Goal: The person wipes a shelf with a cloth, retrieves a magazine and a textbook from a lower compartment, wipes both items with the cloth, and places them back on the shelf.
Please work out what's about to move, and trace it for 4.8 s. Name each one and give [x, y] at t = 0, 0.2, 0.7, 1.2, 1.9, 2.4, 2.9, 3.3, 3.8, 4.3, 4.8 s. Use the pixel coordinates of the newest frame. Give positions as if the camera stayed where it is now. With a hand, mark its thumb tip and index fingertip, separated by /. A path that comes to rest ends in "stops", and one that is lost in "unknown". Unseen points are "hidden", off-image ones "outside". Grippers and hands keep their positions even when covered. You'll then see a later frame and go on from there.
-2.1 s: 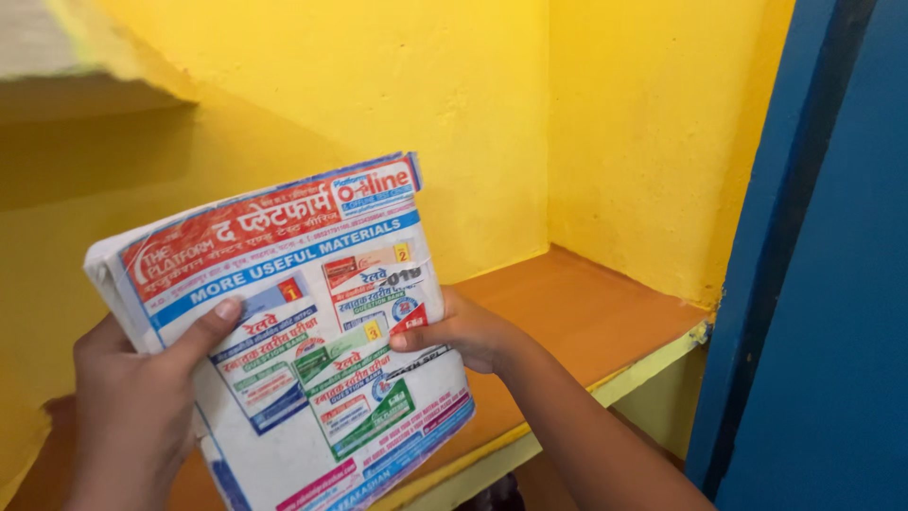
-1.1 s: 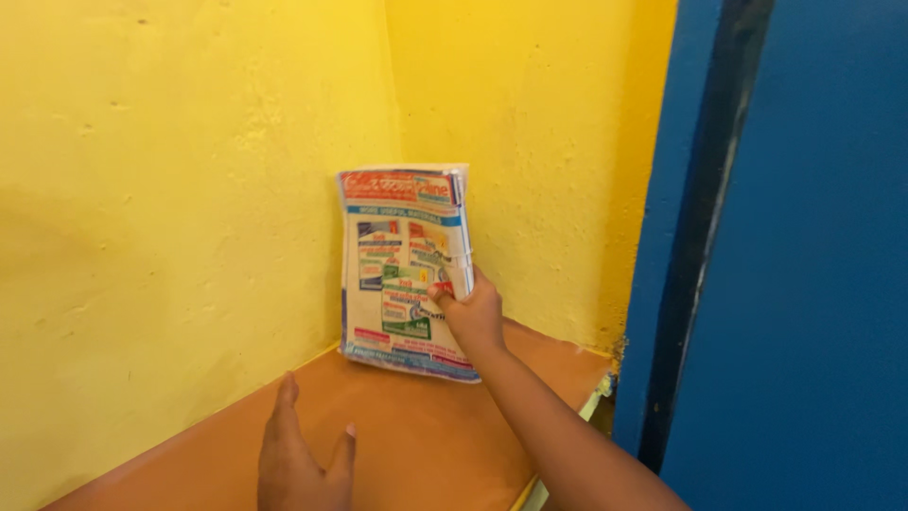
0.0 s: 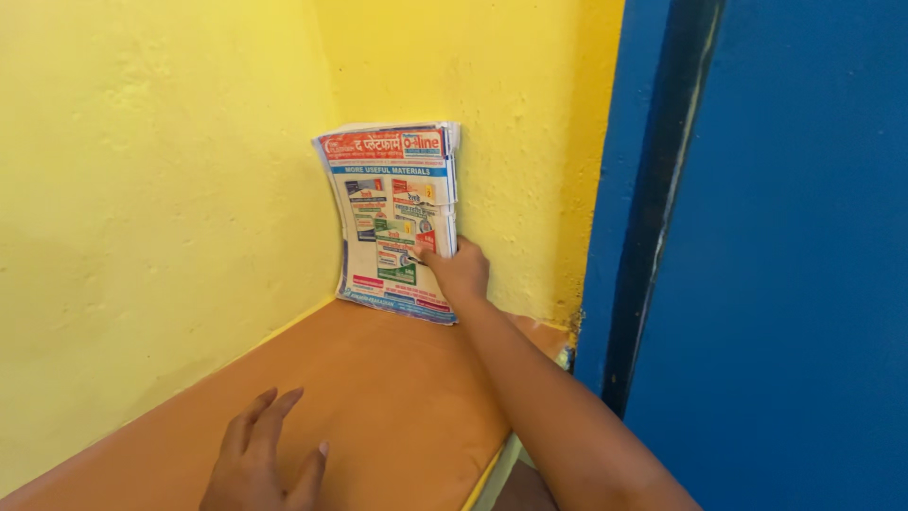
left hand: [322, 447]/[294, 387] [328, 444]/[302, 386] [333, 448]/[317, 391] [331, 448]/[321, 397] outside outside outside outside outside outside outside
right hand: [418, 249]/[434, 243] [429, 260]/[444, 258] [424, 285]/[443, 284] [441, 325]/[461, 309] outside outside unknown

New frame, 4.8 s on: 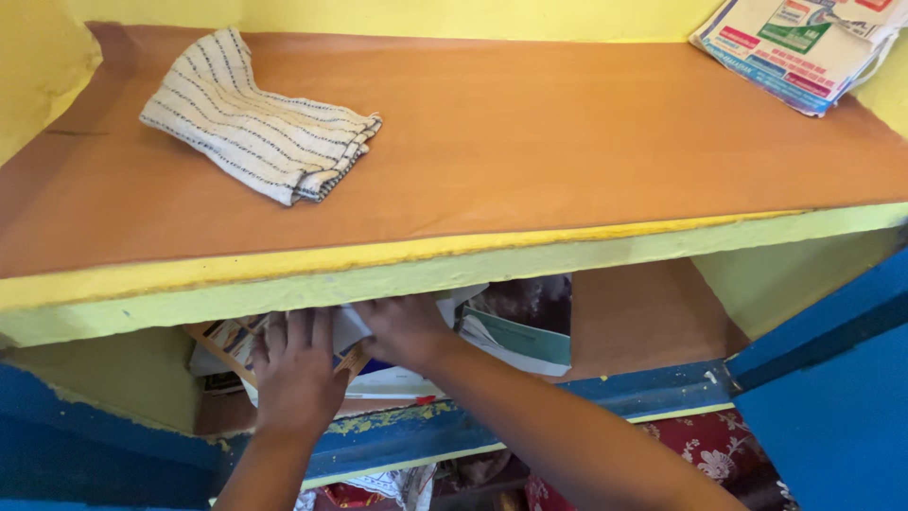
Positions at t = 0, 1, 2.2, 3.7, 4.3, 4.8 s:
white cloth with dark stripes: [258, 128] [258, 128] [258, 128] [148, 68] [194, 99] outside
thick chemistry textbook: [348, 329] [315, 357] hidden [331, 39] [322, 47] [347, 70]
left hand: [348, 369]/[325, 291] [285, 391]/[279, 334] unknown
right hand: [367, 343]/[348, 283] [328, 383]/[299, 327] unknown

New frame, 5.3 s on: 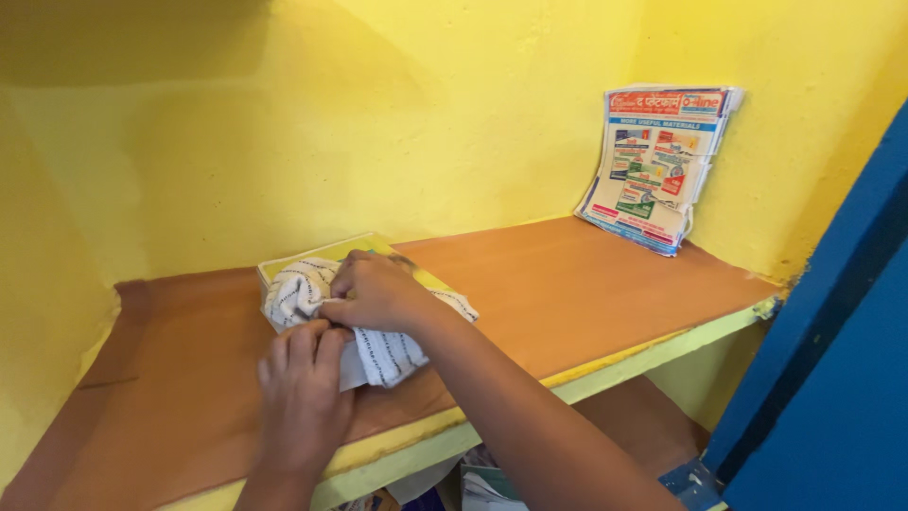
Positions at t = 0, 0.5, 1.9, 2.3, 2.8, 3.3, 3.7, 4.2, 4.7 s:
white cloth with dark stripes: [355, 319] [390, 277] [374, 330] [380, 355] [365, 368] [424, 320] [380, 297] [314, 293] [370, 280]
thick chemistry textbook: [357, 298] [363, 304] [351, 312] [352, 307] [347, 308] [347, 310] [347, 315] [355, 317] [338, 319]
left hand: [343, 373]/[345, 334] [350, 380]/[349, 342] [331, 356]/[313, 381] [302, 347]/[299, 370] [293, 361]/[297, 371] [321, 353]/[299, 386] [310, 366]/[297, 345] [304, 371]/[290, 349] [294, 365]/[305, 333]
right hand: [330, 314]/[345, 312] [316, 276]/[334, 242] [360, 311]/[364, 317] [362, 393]/[370, 367] [352, 401]/[344, 373] [412, 296]/[416, 276] [340, 299]/[340, 270] [258, 313]/[254, 286] [336, 280]/[341, 252]

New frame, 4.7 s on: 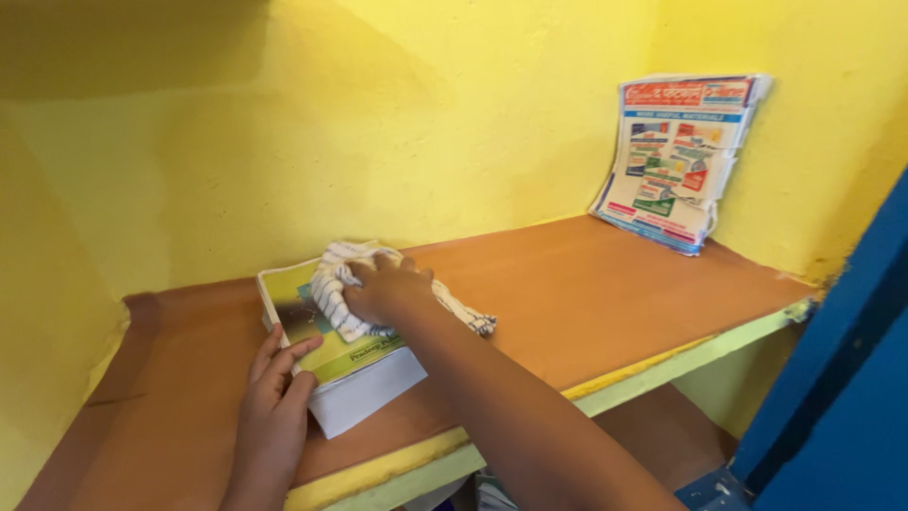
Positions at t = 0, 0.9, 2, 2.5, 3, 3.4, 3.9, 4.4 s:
white cloth with dark stripes: [380, 288] [353, 403] [359, 430] [517, 330] [558, 339] [556, 320] [473, 353] [457, 175]
thick chemistry textbook: [348, 329] [306, 356] [321, 382] [406, 315] [446, 306] [439, 306] [306, 287] [307, 346]
left hand: [304, 377]/[316, 344] [256, 434]/[260, 399] [186, 480]/[196, 442] [272, 337]/[259, 350] [348, 304]/[349, 311] [361, 283]/[366, 283] [206, 214]/[138, 207] [258, 280]/[172, 241]
right hand: [346, 290]/[351, 261] [312, 442]/[306, 385] [307, 504]/[326, 405] [489, 256]/[489, 244] [553, 261]/[529, 271] [551, 272]/[524, 253] [477, 285]/[447, 289] [412, 148]/[415, 127]

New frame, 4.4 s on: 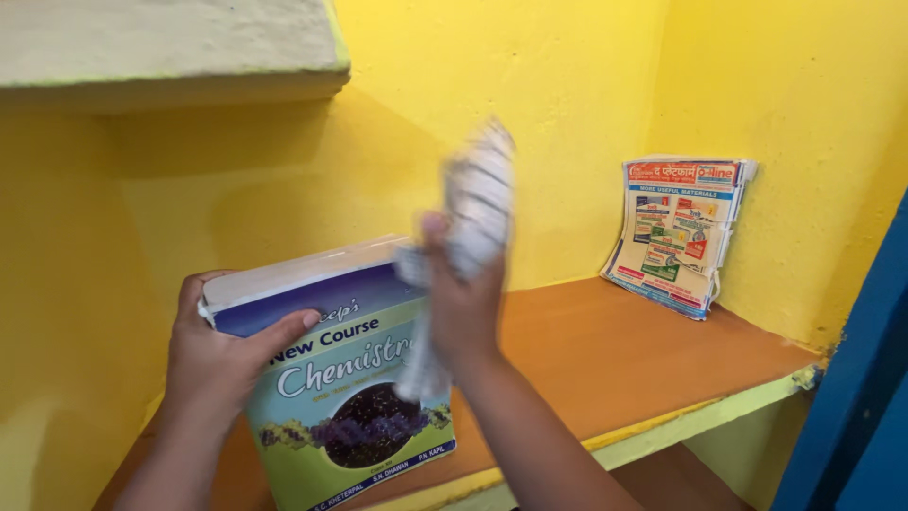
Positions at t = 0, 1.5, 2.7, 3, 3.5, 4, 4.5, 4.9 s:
white cloth with dark stripes: [465, 241] [416, 289] [361, 340] [290, 345] [388, 319] [401, 377] [429, 356] [489, 341]
thick chemistry textbook: [340, 376] [328, 381] [308, 383] [309, 380] [309, 385] [304, 386] [321, 381] [321, 381]
left hand: [308, 319]/[245, 287] [298, 300]/[230, 257] [221, 281]/[225, 277] [257, 307]/[230, 272] [273, 317]/[216, 282] stops
right hand: [431, 222]/[435, 205] [403, 252]/[437, 177] [322, 408]/[283, 369] [205, 319]/[212, 262] [350, 237]/[364, 223] [388, 355]/[384, 336] [451, 292]/[432, 293] [446, 292]/[484, 283]

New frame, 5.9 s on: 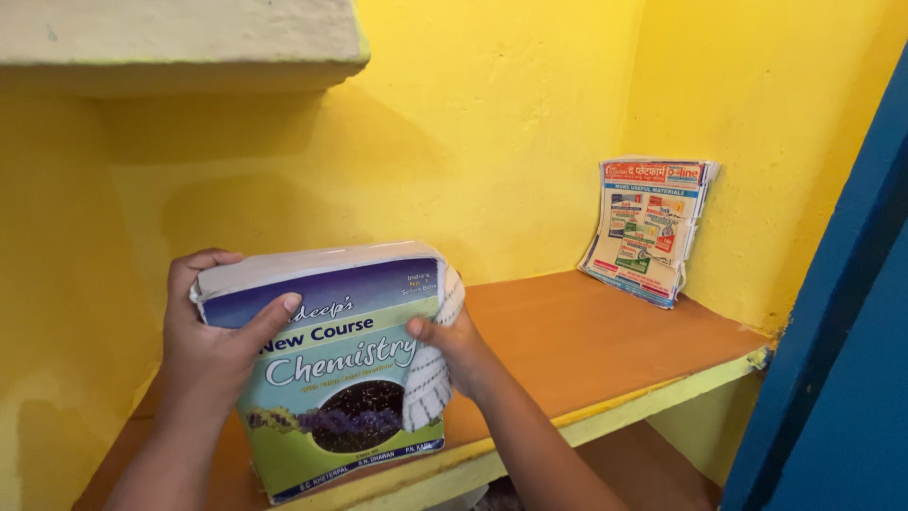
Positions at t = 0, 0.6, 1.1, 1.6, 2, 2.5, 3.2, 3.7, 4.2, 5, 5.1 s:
white cloth with dark stripes: [433, 355] [423, 273] [447, 337] [240, 273] [353, 248] [332, 259] [295, 340] [365, 261] [302, 260] [349, 219] [402, 229]
thick chemistry textbook: [333, 372] [335, 366] [328, 367] [325, 373] [315, 372] [311, 374] [308, 368] [315, 373] [307, 374] [310, 367] [314, 358]
left hand: [292, 299]/[236, 263] [291, 300]/[234, 267] [289, 296]/[226, 265] [263, 300]/[220, 275] [285, 298]/[225, 272] [216, 269]/[226, 273] [196, 259]/[217, 278] [223, 266]/[238, 271] [199, 268]/[226, 277] stops
right hand: [414, 316]/[416, 280] [452, 226]/[418, 222] [471, 280]/[474, 277] [201, 314]/[213, 265] [309, 242]/[330, 219] [309, 289]/[330, 238] [268, 402]/[237, 362] [357, 285]/[395, 243] [295, 313]/[314, 250] [334, 263]/[368, 211] [388, 240]/[388, 235]

